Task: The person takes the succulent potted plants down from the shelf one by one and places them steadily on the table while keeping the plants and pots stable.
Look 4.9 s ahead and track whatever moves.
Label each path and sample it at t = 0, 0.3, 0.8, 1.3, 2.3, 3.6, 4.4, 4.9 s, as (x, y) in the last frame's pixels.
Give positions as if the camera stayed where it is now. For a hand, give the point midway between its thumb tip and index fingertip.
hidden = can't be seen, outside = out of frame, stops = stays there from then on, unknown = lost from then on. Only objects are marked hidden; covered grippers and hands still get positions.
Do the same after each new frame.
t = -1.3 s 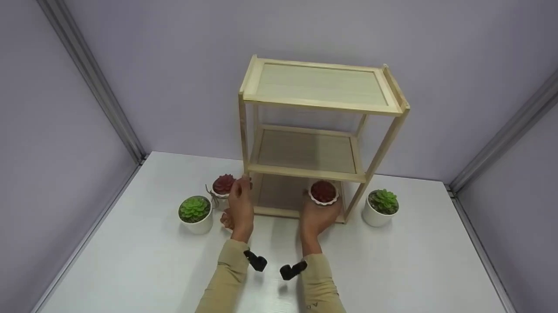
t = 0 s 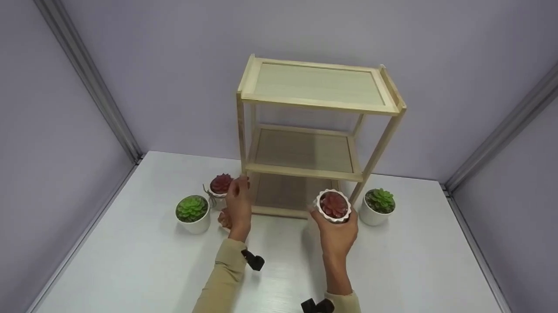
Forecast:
red succulent in white scalloped pot: (331, 209) (339, 212) (355, 216) (368, 222) (383, 240) stops
right hand: (328, 203) (334, 207) (350, 211) (363, 218) (379, 234) stops

